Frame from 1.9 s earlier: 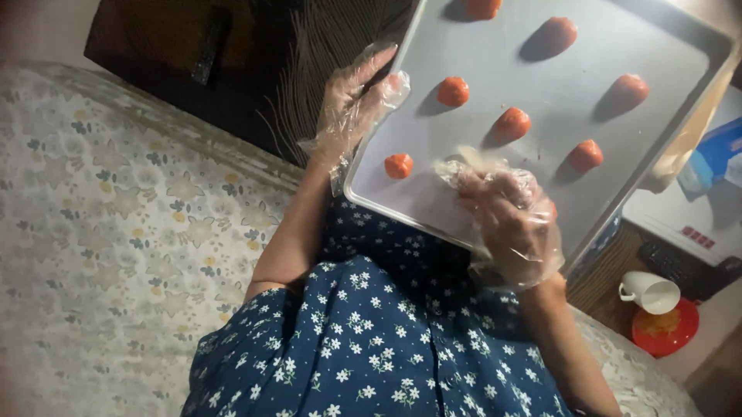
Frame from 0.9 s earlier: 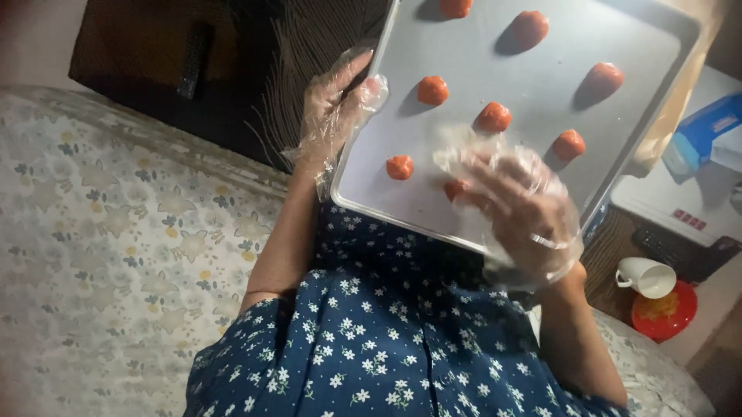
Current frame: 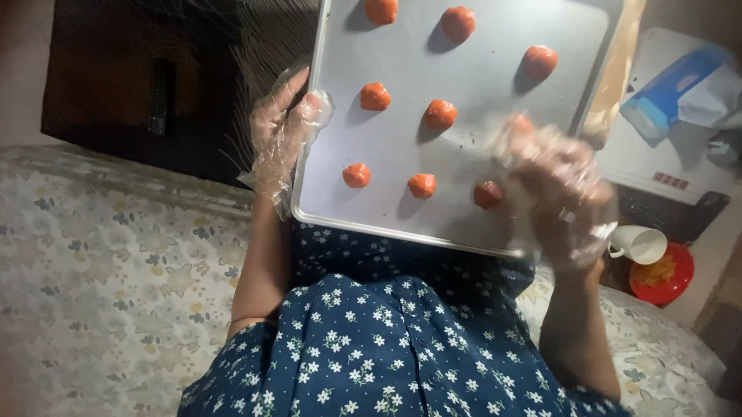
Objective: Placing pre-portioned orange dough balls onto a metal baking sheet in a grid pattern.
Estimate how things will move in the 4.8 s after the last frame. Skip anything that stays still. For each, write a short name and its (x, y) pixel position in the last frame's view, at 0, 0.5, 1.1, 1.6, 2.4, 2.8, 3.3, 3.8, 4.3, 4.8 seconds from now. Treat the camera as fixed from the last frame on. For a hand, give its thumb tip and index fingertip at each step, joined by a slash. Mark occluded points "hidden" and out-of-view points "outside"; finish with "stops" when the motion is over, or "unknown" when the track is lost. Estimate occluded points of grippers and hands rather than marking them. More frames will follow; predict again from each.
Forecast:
left hand: (313, 99)/(312, 72) (314, 96)/(313, 70) (314, 97)/(316, 71) (320, 100)/(316, 74) (332, 108)/(326, 79) (325, 102)/(320, 75) (330, 102)/(324, 74) (328, 104)/(322, 76) (333, 104)/(329, 77) (328, 109)/(325, 81)
right hand: (546, 187)/(542, 179) (568, 151)/(595, 102) (620, 138)/(612, 76) (480, 145)/(483, 111) (487, 200)/(475, 173) (499, 190)/(470, 174) (513, 142)/(508, 126) (518, 112)/(505, 102) (497, 196)/(487, 173) (519, 201)/(507, 182)

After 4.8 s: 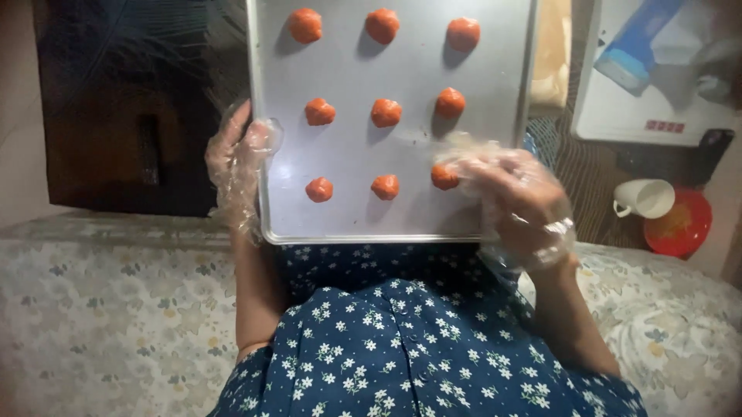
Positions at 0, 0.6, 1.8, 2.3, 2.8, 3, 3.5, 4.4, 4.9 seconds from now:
left hand: (272, 132)/(266, 107) (269, 127)/(260, 101) (258, 125)/(255, 100) stops
right hand: (474, 183)/(457, 166) (445, 189)/(427, 174) (373, 120)/(344, 109) (312, 78)/(298, 78) (318, 24)/(311, 16) (362, 17)/(368, 6) (551, 60)/outside (484, 147)/(473, 119) (465, 189)/(456, 173)

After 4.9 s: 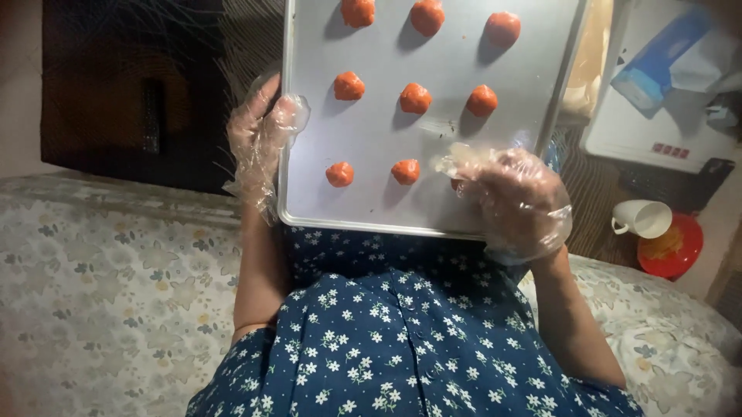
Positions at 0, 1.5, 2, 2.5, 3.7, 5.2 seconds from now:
left hand: (287, 101)/(285, 75) (292, 111)/(286, 87) (294, 111)/(289, 86) (288, 101)/(286, 76) (295, 150)/(257, 105) (284, 168)/(275, 150)
right hand: (485, 188)/(479, 171) (471, 186)/(455, 173) (470, 187)/(458, 171) (488, 185)/(473, 174) (460, 192)/(461, 166) (501, 186)/(494, 149)

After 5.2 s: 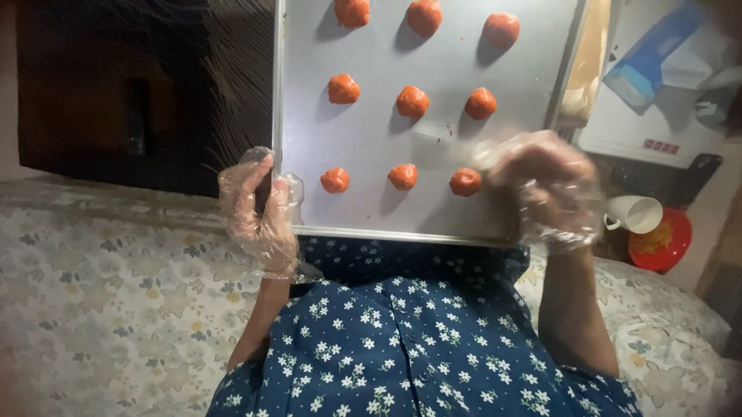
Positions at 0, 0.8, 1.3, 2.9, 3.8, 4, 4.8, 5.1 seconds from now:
right hand: (504, 193)/(497, 155) (472, 177)/(471, 168) (467, 182)/(454, 174) (524, 153)/(519, 159) (513, 181)/(501, 169) (492, 175)/(488, 157) (458, 180)/(450, 170) (466, 186)/(439, 176)

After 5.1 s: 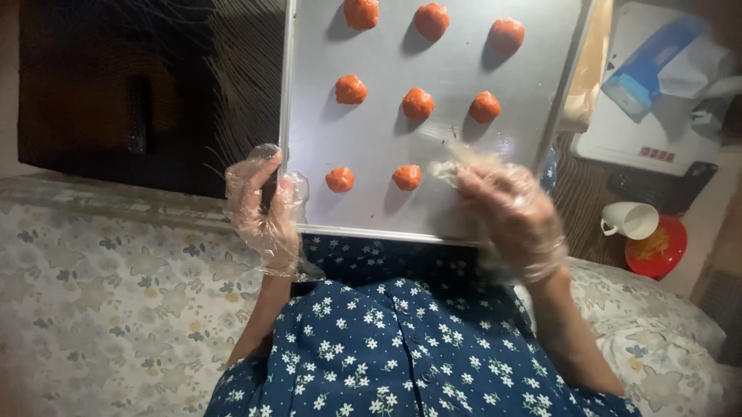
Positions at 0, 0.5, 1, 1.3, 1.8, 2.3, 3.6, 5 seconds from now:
right hand: (473, 187)/(447, 177) (515, 195)/(498, 175) (529, 195)/(515, 173) (490, 191)/(459, 192) (449, 187)/(453, 175) (481, 202)/(464, 182) (489, 179)/(474, 181) (500, 183)/(482, 173)

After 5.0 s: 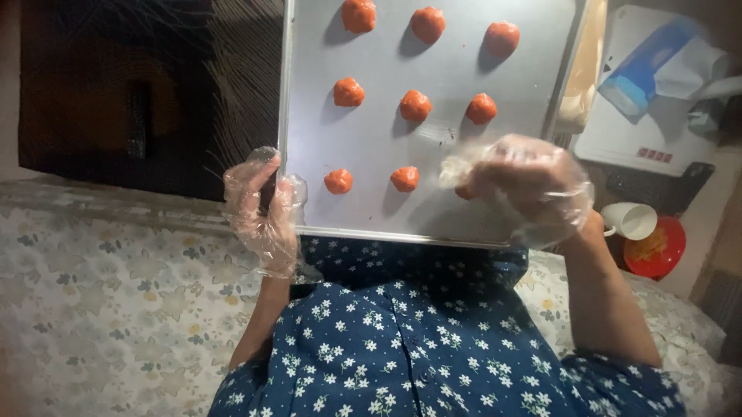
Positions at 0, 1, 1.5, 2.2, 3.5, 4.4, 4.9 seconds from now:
right hand: (496, 187)/(479, 176) (481, 193)/(467, 172) (467, 194)/(455, 178) (508, 178)/(495, 163) (507, 187)/(494, 171) (494, 191)/(472, 184) (501, 206)/(495, 177)

